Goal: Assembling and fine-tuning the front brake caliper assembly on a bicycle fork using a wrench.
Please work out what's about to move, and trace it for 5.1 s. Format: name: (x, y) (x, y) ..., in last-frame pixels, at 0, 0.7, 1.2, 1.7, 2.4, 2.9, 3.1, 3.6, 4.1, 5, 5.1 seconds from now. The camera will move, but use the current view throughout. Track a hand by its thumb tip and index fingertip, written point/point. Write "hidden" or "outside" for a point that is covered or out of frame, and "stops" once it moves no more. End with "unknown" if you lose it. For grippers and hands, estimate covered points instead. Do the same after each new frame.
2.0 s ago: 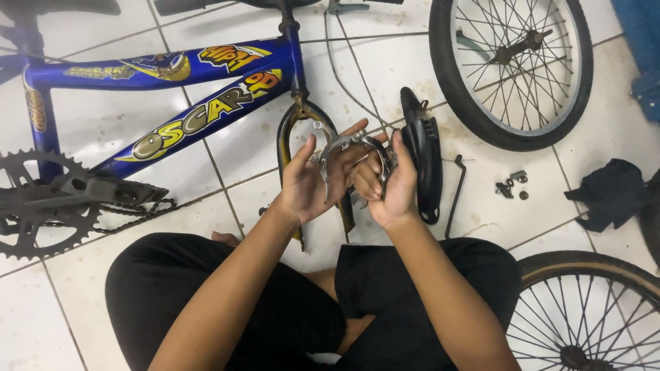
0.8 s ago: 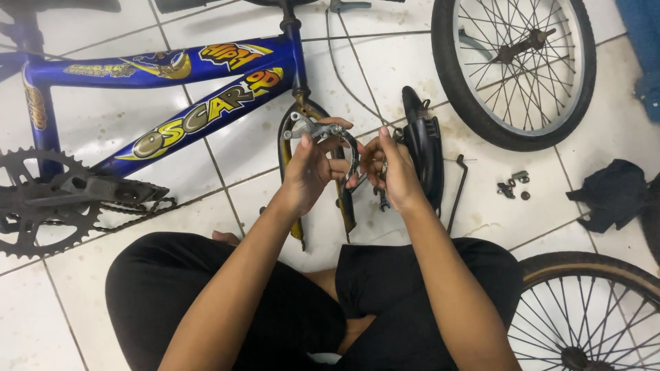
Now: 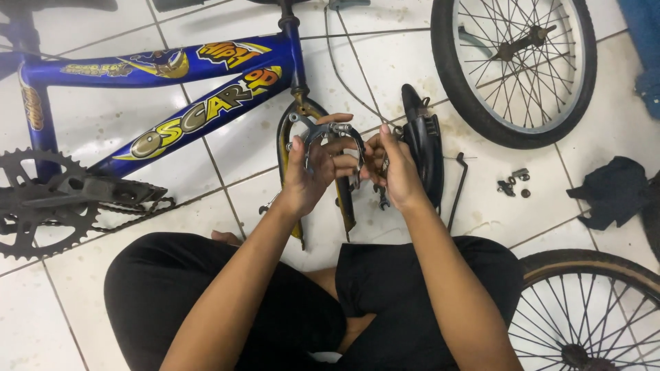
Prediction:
silver and black brake caliper: (328, 135) (323, 132) (324, 135) (326, 137) (325, 129) (323, 129) (323, 129) (320, 129) (312, 128) (331, 139) (330, 138)
dark open-end wrench: hidden (394, 142) (394, 141) (373, 170) (407, 155) (387, 162) (385, 160) (381, 159) (415, 149) (398, 155) (397, 156)
left hand: (290, 136)/(347, 112) (289, 132)/(335, 108) (279, 122)/(319, 97) (304, 131)/(306, 103) (272, 117)/(334, 97) (287, 120)/(341, 94) (288, 120)/(341, 94) (274, 121)/(338, 101) (260, 120)/(330, 109) (317, 153)/(353, 109) (313, 149)/(353, 110)
right hand: (387, 125)/(367, 155) (374, 132)/(361, 151) (359, 143)/(367, 139) (329, 174)/(332, 163) (369, 140)/(369, 142) (358, 144)/(362, 143) (361, 140)/(362, 145) (371, 138)/(368, 149) (397, 130)/(385, 148) (364, 145)/(364, 141) (365, 148)/(365, 145)

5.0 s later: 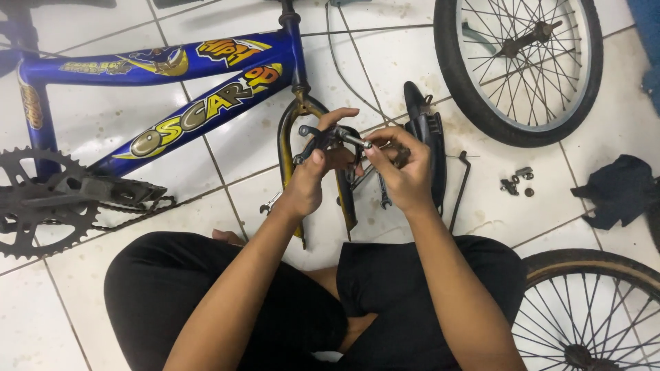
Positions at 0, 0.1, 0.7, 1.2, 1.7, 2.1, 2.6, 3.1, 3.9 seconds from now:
silver and black brake caliper: (330, 140) (328, 140) (320, 130) (315, 128) (312, 131) (313, 133) (333, 145) (352, 157) (366, 145)
dark open-end wrench: (398, 156) (396, 157) (392, 150) (389, 149) (389, 147) (388, 145) (394, 141) (399, 144) (403, 142)
left hand: (315, 155)/(352, 110) (311, 151)/(351, 110) (263, 126)/(337, 105) (264, 125)/(329, 103) (272, 123)/(331, 112) (283, 124)/(337, 114) (361, 165)/(335, 108) (367, 189)/(352, 111) (328, 123)/(339, 129)
right hand: (363, 146)/(364, 142) (365, 149)/(364, 145) (370, 144)/(357, 138) (371, 142)/(359, 141) (364, 143)/(357, 144) (371, 139)/(358, 141) (380, 130)/(360, 133) (381, 141)/(368, 141) (379, 152)/(378, 138)

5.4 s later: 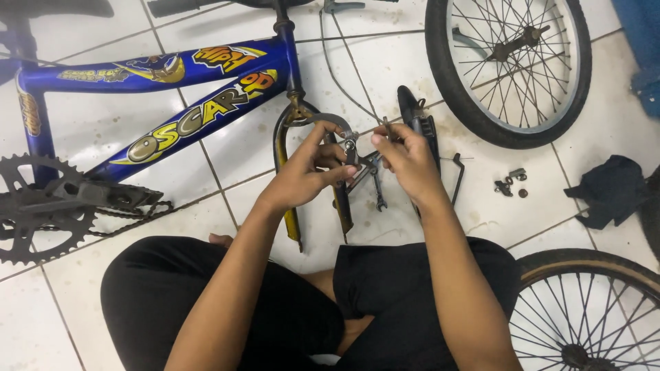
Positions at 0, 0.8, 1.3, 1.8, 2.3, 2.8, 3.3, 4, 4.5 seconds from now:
silver and black brake caliper: (344, 142) (330, 128) (326, 124) (332, 131) (335, 133) (336, 140) stops
dark open-end wrench: (389, 133) (351, 151) (350, 148) (374, 150) (376, 152) (377, 158) (374, 165) (389, 150) (377, 163)
left hand: (351, 171)/(346, 133) (339, 154)/(330, 119) (338, 143)/(327, 114) (340, 146)/(343, 124) (338, 144)/(342, 129) (338, 153)/(343, 140) (340, 165)/(347, 154) (340, 151)/(346, 144) (343, 155)/(351, 153)
right hand: (374, 139)/(375, 133) (353, 157)/(350, 144) (351, 155)/(352, 149) (366, 150)/(370, 150) (371, 146)/(373, 148) (373, 150)/(375, 153) (373, 159)/(373, 161) (384, 152)/(381, 153) (372, 165)/(372, 162)

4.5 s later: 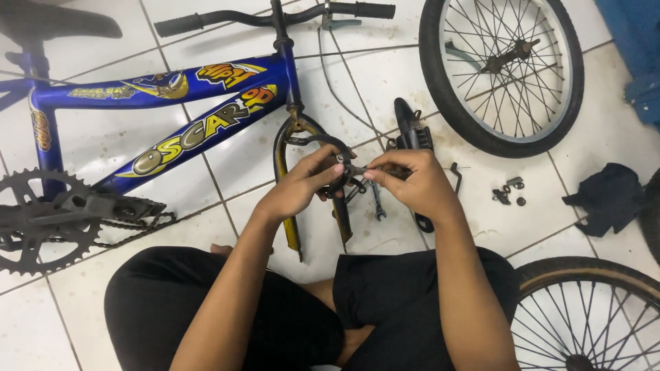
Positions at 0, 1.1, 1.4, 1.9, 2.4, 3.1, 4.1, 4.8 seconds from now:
silver and black brake caliper: (337, 154) (325, 139) (329, 151) (327, 152) (315, 134) stops
dark open-end wrench: (373, 172) (353, 163) (363, 172) (380, 162) (344, 163) (360, 148) (335, 155) (338, 158)
left hand: (341, 165)/(348, 163) (346, 167)/(337, 138) (337, 183)/(332, 150) (336, 181)/(330, 149) (324, 164)/(323, 119) (322, 158)/(318, 118) (323, 159)/(316, 122) (317, 163)/(320, 126)
right hand: (368, 175)/(368, 171) (351, 162)/(363, 173) (352, 169)/(370, 179) (372, 162)/(385, 167) (346, 167)/(342, 171) (348, 162)/(361, 150) (336, 163)/(342, 162) (338, 160)/(343, 161)

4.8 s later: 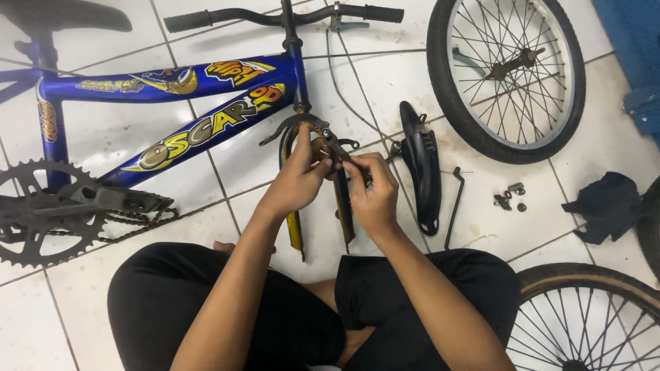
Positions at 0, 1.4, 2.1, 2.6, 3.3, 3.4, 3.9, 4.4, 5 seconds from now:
silver and black brake caliper: (322, 135) (323, 134) (325, 135) (330, 142) (332, 154) (330, 151) (337, 147) (334, 142) (325, 135)
dark open-end wrench: (345, 158) (348, 156) (349, 156) (364, 158) (376, 163) (393, 154) (363, 170) (366, 162) (351, 158)
left hand: (324, 162)/(328, 126) (330, 162)/(328, 128) (332, 162)/(330, 130) (328, 171)/(334, 138) (316, 182)/(331, 153) (316, 180)/(326, 149) (338, 175)/(342, 149) (340, 174)/(345, 143) (338, 165)/(334, 129)
right hand: (345, 160)/(350, 161) (348, 158)/(353, 159) (348, 160)/(353, 157) (366, 157)/(366, 160) (382, 163)/(378, 160) (396, 161)/(392, 154) (344, 160)/(351, 153) (349, 166)/(365, 144) (356, 166)/(354, 156)

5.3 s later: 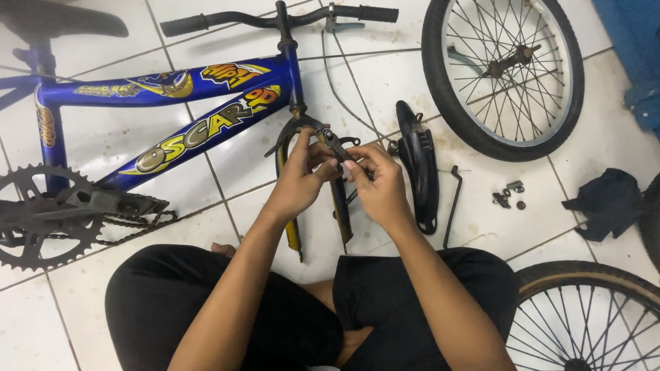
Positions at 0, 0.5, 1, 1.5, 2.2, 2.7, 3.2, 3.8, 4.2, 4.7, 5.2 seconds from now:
silver and black brake caliper: (320, 135) (324, 144) (334, 156) (325, 152) (317, 135) (319, 134) (325, 141) (322, 140) (318, 136) stops
dark open-end wrench: (344, 156) (356, 158) (366, 166) (380, 154) (339, 156) (341, 156) (359, 161) (377, 151) (346, 156) stops
left hand: (332, 164)/(327, 129) (326, 169)/(332, 145) (323, 185)/(335, 159) (317, 182)/(321, 149) (328, 163)/(324, 128) (329, 163)/(327, 131) (330, 170)/(331, 141) (323, 168)/(321, 137) (328, 162)/(324, 136) (333, 163)/(330, 135) (334, 162)/(331, 133)
right hand: (347, 162)/(345, 153) (355, 161)/(350, 156) (372, 163)/(365, 166) (383, 156)/(375, 154) (344, 166)/(342, 157) (341, 164)/(341, 156) (358, 163)/(355, 158) (377, 154)/(371, 148) (350, 166)/(348, 157) stops

